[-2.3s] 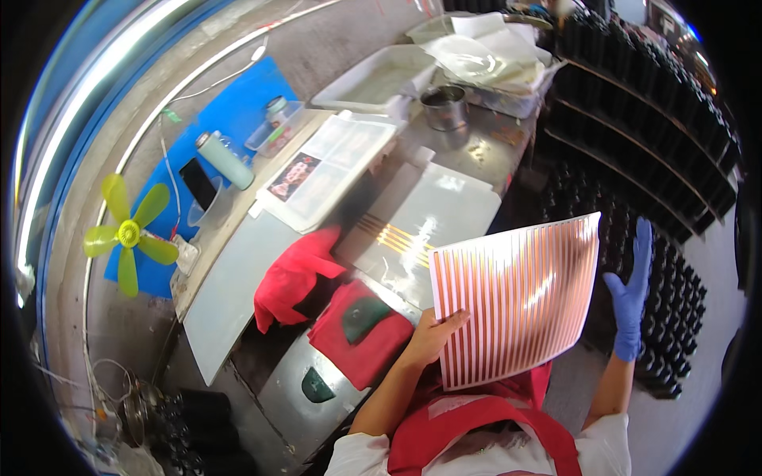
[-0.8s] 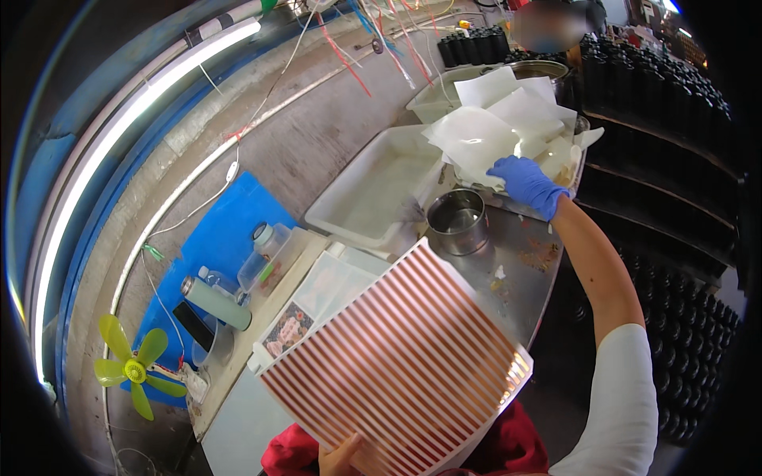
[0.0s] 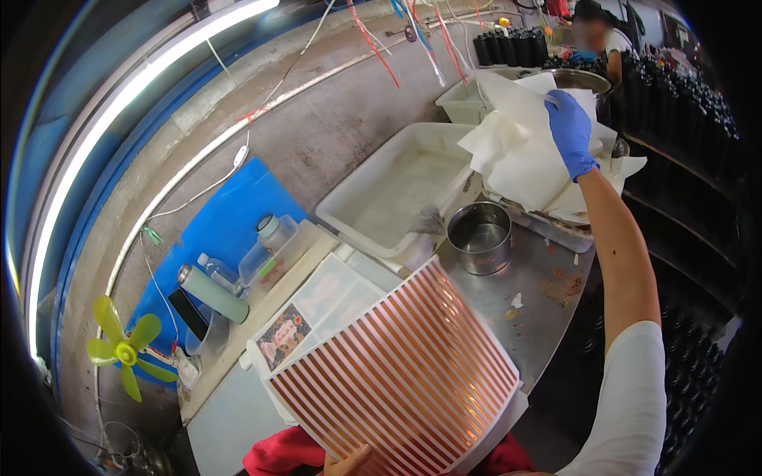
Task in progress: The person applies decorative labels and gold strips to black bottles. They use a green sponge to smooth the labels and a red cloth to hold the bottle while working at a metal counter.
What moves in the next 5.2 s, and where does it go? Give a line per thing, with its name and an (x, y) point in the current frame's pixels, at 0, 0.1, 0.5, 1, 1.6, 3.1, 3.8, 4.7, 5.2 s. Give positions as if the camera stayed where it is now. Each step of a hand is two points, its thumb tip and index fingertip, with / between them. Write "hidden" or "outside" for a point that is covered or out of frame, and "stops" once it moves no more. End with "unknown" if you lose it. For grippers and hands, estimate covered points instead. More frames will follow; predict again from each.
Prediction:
gold-striped decal sheet: (410, 410) (413, 414) (421, 426) outside outside (395, 202) hidden hidden hidden
white backing paper sheet: (530, 140) (535, 142) (564, 254) (417, 471) outside (415, 189) (408, 192) stops
right hand: (544, 102)/(548, 96) (538, 93)/(540, 83) (500, 62)/(461, 31) (456, 360)/(469, 305) (513, 456)/(522, 404) (566, 418)/(558, 414) (526, 443)/(517, 428) outside/(346, 463) outside/(372, 455)

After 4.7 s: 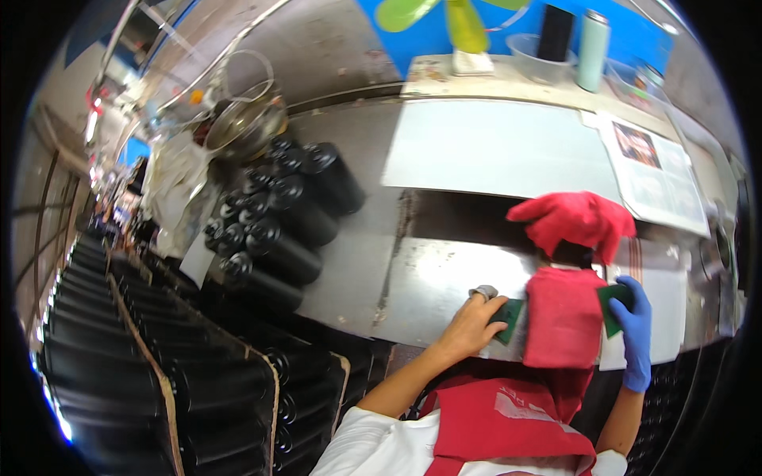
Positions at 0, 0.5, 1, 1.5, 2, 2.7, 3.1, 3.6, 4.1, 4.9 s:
black bottle: (264, 286) (264, 286) (320, 262) (592, 293) (574, 282) (574, 281) (575, 281) (580, 279) (596, 266) (596, 266)
decorative label: (636, 145) (636, 145) (636, 145) (636, 145) (636, 145) (626, 145) (632, 135) (671, 225) (620, 331) (619, 331)
green squeegee: (614, 308) (624, 319) (635, 335) (603, 369) (600, 358) (658, 162) (659, 155) (703, 271) (663, 361) (664, 361)
left hand: (501, 322)/(502, 296) (271, 221)/(244, 207) (280, 255)/(268, 246) (595, 237)/(600, 188) (576, 298)/(563, 258) unknown
right hand: (612, 305)/(618, 284) (631, 319)/(637, 295) (643, 327)/(642, 317) (591, 340)/(597, 295) (585, 330)/(591, 295) (641, 147)/(646, 136) (646, 125)/(647, 122) (677, 230)/(670, 203) (639, 325)/(638, 299) (642, 329)/(641, 317)

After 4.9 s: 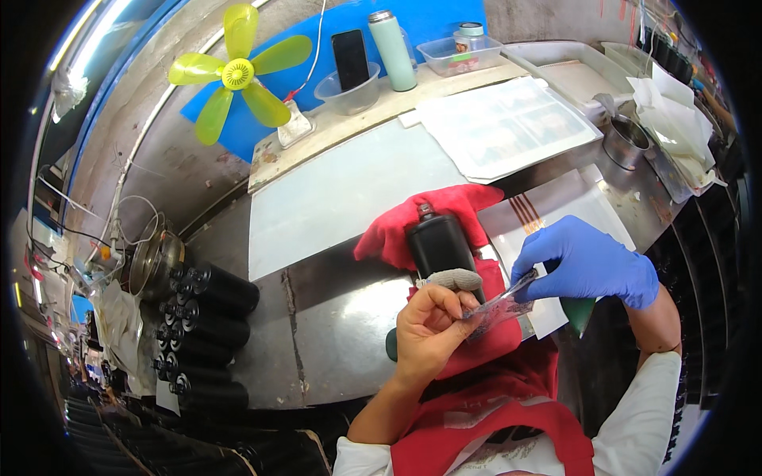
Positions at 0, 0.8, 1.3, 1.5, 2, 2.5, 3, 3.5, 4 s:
decorative label: (498, 312) (493, 307) (477, 313) (469, 316) (454, 312) (463, 331) (454, 297) (446, 276) (448, 273)
green squeegee: (577, 313) (560, 323) (547, 330) (543, 327) (542, 320) (563, 310) (509, 297) (497, 276) (492, 272)
left hand: (477, 322)/(466, 298) (476, 315)/(473, 295) (467, 306)/(468, 296) (462, 303)/(454, 277) (440, 315)/(419, 292) (437, 342)/(422, 335) (415, 283)/(409, 272) (410, 255)/(407, 251) (412, 254)/(406, 246)
right hand: (523, 297)/(519, 284) (519, 278)/(516, 275) (509, 292)/(505, 283) (505, 289)/(501, 281) (502, 280)/(501, 274) (517, 318)/(522, 310) (470, 250)/(473, 253) (465, 235)/(469, 239) (465, 228)/(469, 231)

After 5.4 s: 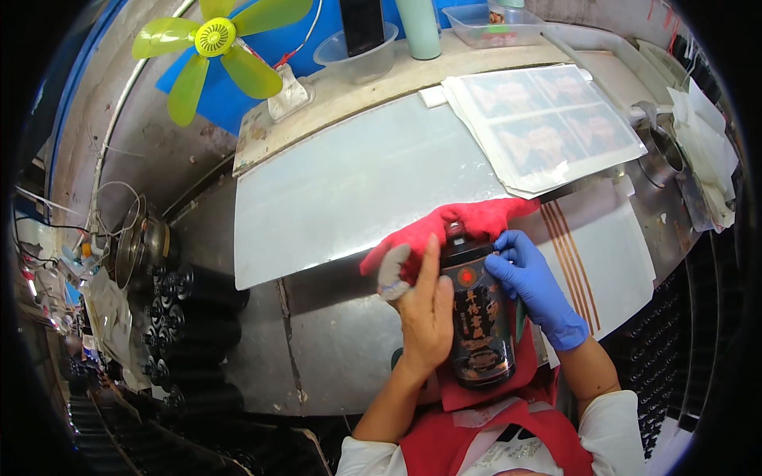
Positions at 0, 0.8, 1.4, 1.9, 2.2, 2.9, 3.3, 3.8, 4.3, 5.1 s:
green squeegee: (520, 318) (536, 384) (552, 381) (534, 388) (545, 385) (544, 375) (548, 378) (549, 370) (541, 363) (528, 349)
left hand: (448, 284)/(424, 241) (478, 351)/(456, 305) (442, 362)/(448, 339) (459, 324)/(443, 282) (457, 303)/(433, 262) (468, 359)/(443, 299) (469, 350)/(444, 301) (460, 354)/(426, 305) (476, 321)/(440, 277) (420, 261)/(470, 253)
right hand: (485, 263)/(494, 249) (498, 353)/(502, 301) (523, 344)/(515, 308) (502, 352)/(501, 308) (508, 353)/(500, 309) (507, 347)/(496, 311) (508, 352)/(498, 305) (509, 347)/(501, 293) (501, 323)/(515, 250) (501, 305)/(498, 241)

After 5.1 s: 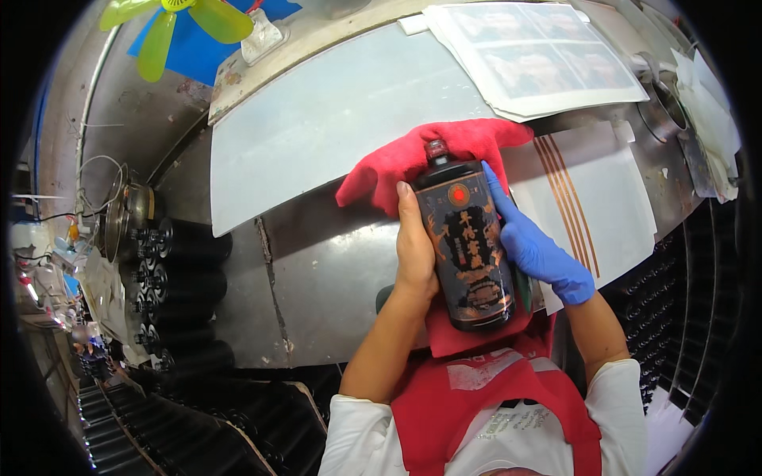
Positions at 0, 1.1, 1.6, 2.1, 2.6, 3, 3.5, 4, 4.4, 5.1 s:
black bottle: (464, 242) (462, 239) (463, 242) (463, 242) (463, 242) (463, 242) (463, 242) (463, 242) (463, 242) (442, 247)
decorative label: (467, 248) (463, 249) (463, 250) (463, 250) (463, 250) (463, 250) (463, 250) (463, 250) (463, 250) (446, 253)
green squeegee: (523, 288) (542, 247) (445, 145) (522, 294) (512, 221) (486, 249) (545, 241) (517, 251) (495, 213) (460, 203)
green squeegee: (385, 300) (385, 300) (399, 307) (384, 300) (410, 234) (431, 251) (390, 277) (421, 282) (379, 278) (369, 290)
left hand: (401, 187)/(457, 181) (449, 269)/(411, 208) (412, 317)/(386, 291) (386, 279)/(373, 266) (403, 215)/(397, 208) (426, 240)/(408, 227) (389, 262)/(376, 254) (407, 269)/(400, 260) (368, 270)/(358, 263) (441, 314)/(409, 278)
right hand: (491, 235)/(487, 168) (556, 214)/(536, 213) (460, 161)/(438, 151) (514, 295)/(525, 261) (511, 200)/(508, 178) (496, 240)/(502, 205) (537, 235)/(543, 205) (519, 238)/(522, 213) (506, 222)/(515, 206) (484, 236)/(481, 222)

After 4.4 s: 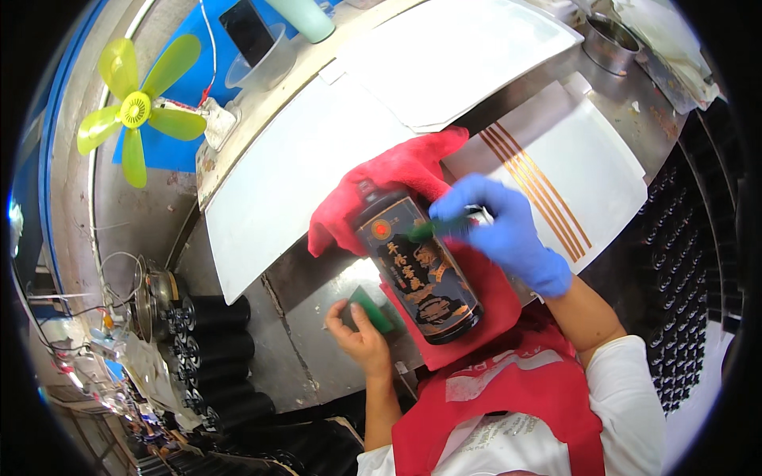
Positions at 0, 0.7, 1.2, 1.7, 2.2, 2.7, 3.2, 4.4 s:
black bottle: (416, 265) (410, 271) (421, 259) (417, 257) (418, 263) (423, 262) (419, 266) (401, 261)
decorative label: (417, 269) (410, 277) (426, 262) (425, 259) (426, 265) (429, 264) (424, 264) (361, 261)
green squeegee: (436, 228) (390, 234) (398, 276) (430, 342) (422, 267) (494, 341) (588, 283) hidden
gold strip: hidden hidden hidden hidden hidden hidden (544, 189) (552, 253)
left hand: (358, 306)/(348, 302) (433, 330)/(387, 306) (447, 330)/(402, 320) (461, 331)/(384, 329) (465, 329)/(388, 325) (469, 342)/(378, 303) (459, 330)/(384, 282) (470, 351)/(424, 277)
right hand: (451, 233)/(453, 215) (424, 256)/(412, 246) (440, 277)/(420, 277) (463, 334)/(441, 342) (440, 266)/(422, 250) (517, 334)/(510, 320) (594, 236)/(590, 243) (591, 266)/(593, 255)

